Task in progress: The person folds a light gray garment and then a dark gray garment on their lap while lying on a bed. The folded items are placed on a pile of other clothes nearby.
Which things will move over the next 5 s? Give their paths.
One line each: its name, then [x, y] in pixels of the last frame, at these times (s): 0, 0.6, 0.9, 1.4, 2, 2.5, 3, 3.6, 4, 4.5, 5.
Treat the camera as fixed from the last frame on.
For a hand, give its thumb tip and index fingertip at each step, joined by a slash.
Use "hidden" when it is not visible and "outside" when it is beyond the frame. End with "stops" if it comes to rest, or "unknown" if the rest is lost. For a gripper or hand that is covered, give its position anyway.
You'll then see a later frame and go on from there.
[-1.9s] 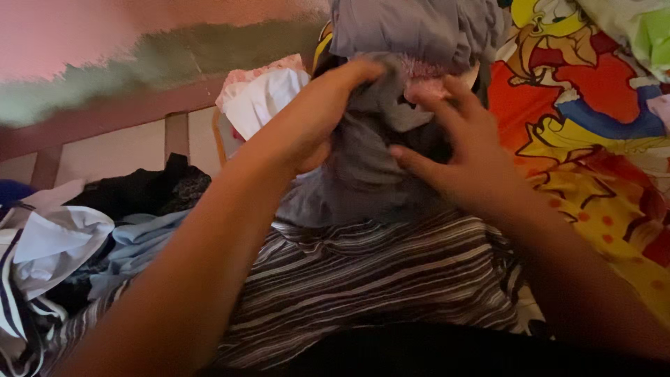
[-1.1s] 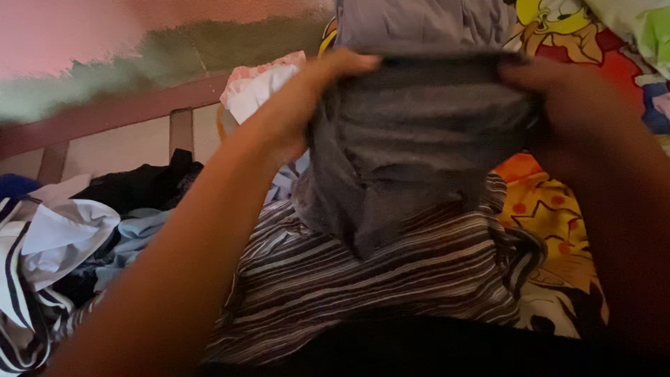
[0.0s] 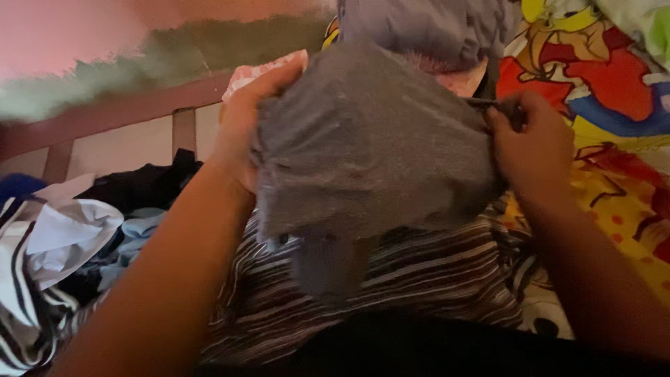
dark gray shirt: [372, 157] [382, 154] [404, 150] [389, 153] [341, 142] [349, 151] [371, 173] [359, 181] [377, 173] [381, 198] [390, 186]
left hand: [293, 63]/[319, 73] [374, 145]/[353, 114] [313, 133]/[302, 118] [304, 76]/[330, 77] [245, 34]/[289, 32] [326, 99]/[354, 112] [363, 220]/[345, 208] [379, 146]/[387, 130] [363, 181]/[350, 132] [377, 174]/[384, 157] [350, 163]/[363, 153]
right hand: [488, 112]/[501, 105] [441, 106]/[435, 110] [506, 76]/[488, 86] [463, 125]/[479, 105] [427, 176]/[438, 163] [399, 189]/[387, 163] [383, 213]/[376, 204] [394, 178]/[405, 132] [433, 145]/[425, 144] [398, 163]/[403, 173] [412, 135]/[417, 133]

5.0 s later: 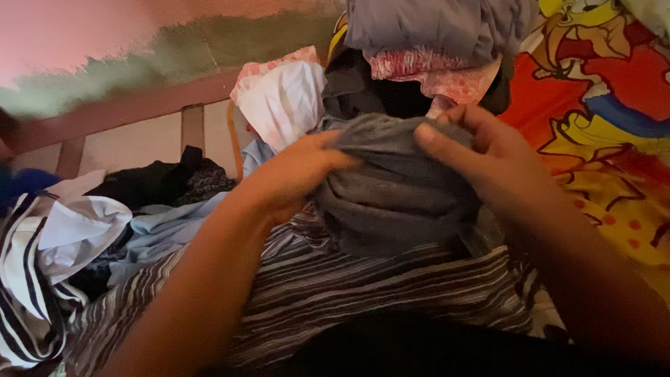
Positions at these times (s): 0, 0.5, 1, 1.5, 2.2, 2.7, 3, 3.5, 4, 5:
dark gray shirt: [398, 186] [402, 175] [408, 160] [372, 153] [386, 191] [377, 186] [372, 175] [380, 160] [376, 212] [389, 177]
left hand: [357, 163]/[371, 153] [340, 170]/[335, 137] [311, 138]/[329, 128] [318, 106]/[341, 91] [385, 176]/[399, 161] [377, 149]/[392, 156] [341, 136]/[357, 133] [270, 117]/[288, 105] [386, 198]/[399, 185] [359, 118]/[379, 133]
right hand: [421, 136]/[426, 134] [465, 136]/[442, 119] [500, 118]/[486, 114] [439, 150]/[435, 129] [442, 133]/[440, 143] [425, 152]/[424, 171] [456, 143]/[449, 155] [544, 108]/[536, 120] [396, 201]/[398, 156] [417, 182]/[423, 165]

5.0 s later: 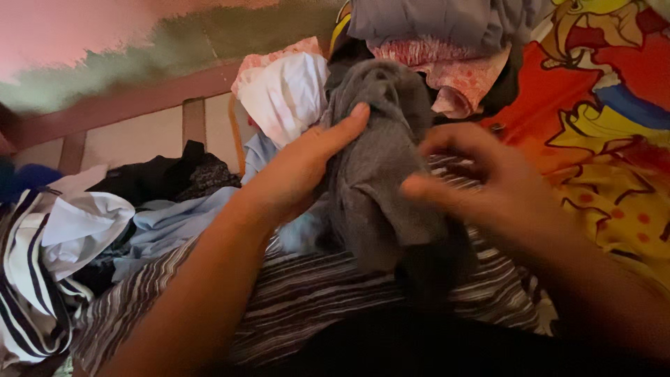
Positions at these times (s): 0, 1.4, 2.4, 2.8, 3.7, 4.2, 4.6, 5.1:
dark gray shirt: [387, 173] [400, 176] [395, 182] [380, 176] [378, 160] [371, 163] [390, 181] [401, 182]
left hand: [355, 112]/[376, 128] [338, 136]/[346, 145] [358, 186]/[333, 138] [359, 143]/[371, 147] [266, 129]/[276, 125] [245, 129]/[260, 124] [363, 202]/[340, 155] [365, 194]/[363, 172]
right hand: [415, 177]/[421, 160] [540, 94]/[528, 89] [468, 160]/[458, 137] [466, 114]/[448, 138] [568, 105]/[555, 115] [541, 125]/[556, 115] [416, 193]/[422, 155] [462, 146]/[455, 142]

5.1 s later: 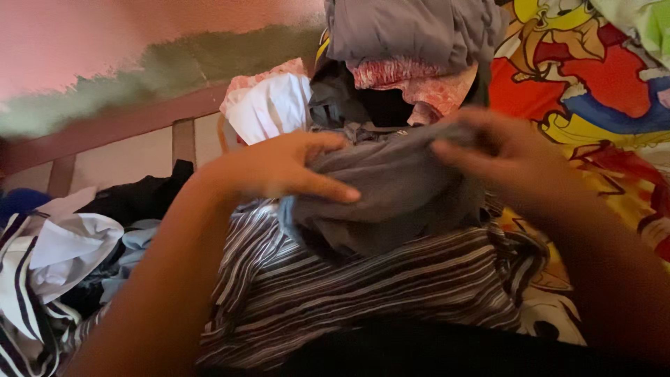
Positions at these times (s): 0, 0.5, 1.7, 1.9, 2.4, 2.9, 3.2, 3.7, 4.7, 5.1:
dark gray shirt: [387, 188] [389, 163] [385, 146] [385, 151] [380, 156] [412, 136] [406, 89] [395, 147] [379, 146] [391, 150]
left hand: [352, 201]/[351, 180] [329, 123]/[338, 112] [281, 146]/[266, 131] [272, 153]/[249, 138] [274, 95]/[272, 122] [269, 154]/[245, 126] [264, 127]/[236, 72] [268, 163]/[242, 146] [252, 130]/[240, 85] [258, 132]/[261, 97]
right hand: [443, 152]/[437, 148] [454, 131]/[451, 93] [501, 121]/[516, 106] [510, 125]/[543, 123] [528, 117]/[525, 108] [531, 119]/[565, 66] [566, 67]/[599, 15] [525, 152]/[536, 128] [473, 171]/[477, 141] [488, 141]/[473, 118]

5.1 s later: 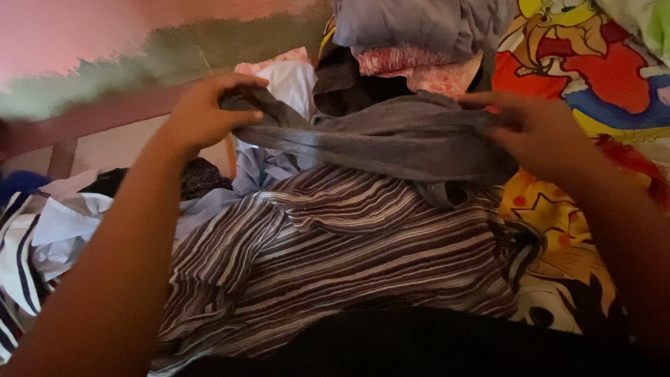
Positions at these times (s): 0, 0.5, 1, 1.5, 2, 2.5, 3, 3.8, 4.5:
dark gray shirt: [393, 141] [390, 122] [390, 143] [366, 73] [372, 121] [376, 148] [381, 177] [402, 41] [385, 170]
left hand: [259, 120]/[263, 84] [216, 110]/[210, 77] [316, 140]/[312, 129] [247, 68]/[243, 52] [216, 106]/[231, 73] [200, 177]/[219, 167] [287, 137]/[276, 158] outside [278, 126]/[289, 138]
right hand: [491, 135]/[476, 112] [556, 117]/[549, 109] [463, 164]/[466, 151] [476, 39]/[477, 24] [543, 75]/[550, 50] [564, 107]/[547, 119] [463, 114]/[469, 117] [540, 68]/[519, 80] [488, 111]/[473, 122]

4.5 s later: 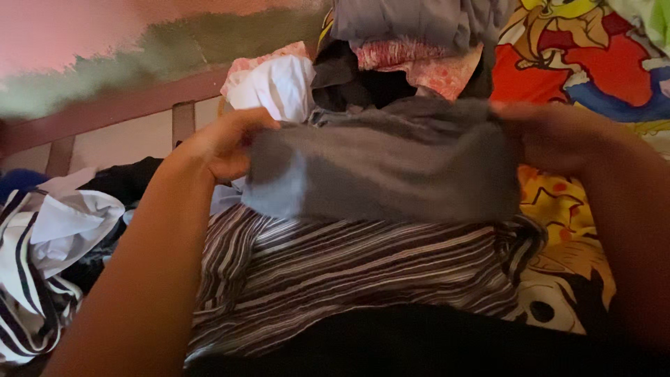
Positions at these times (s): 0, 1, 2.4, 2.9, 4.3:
dark gray shirt: [385, 165] [397, 197] [402, 157] [395, 191] [416, 152]
left hand: [278, 121]/[289, 133] [314, 149]/[304, 152] [298, 71]/[308, 65] [369, 113]/[372, 110] [332, 79]/[329, 73]
right hand: [490, 107]/[475, 118] [470, 130]/[481, 133] [502, 84]/[510, 79] [415, 104]/[417, 134] [473, 73]/[440, 88]

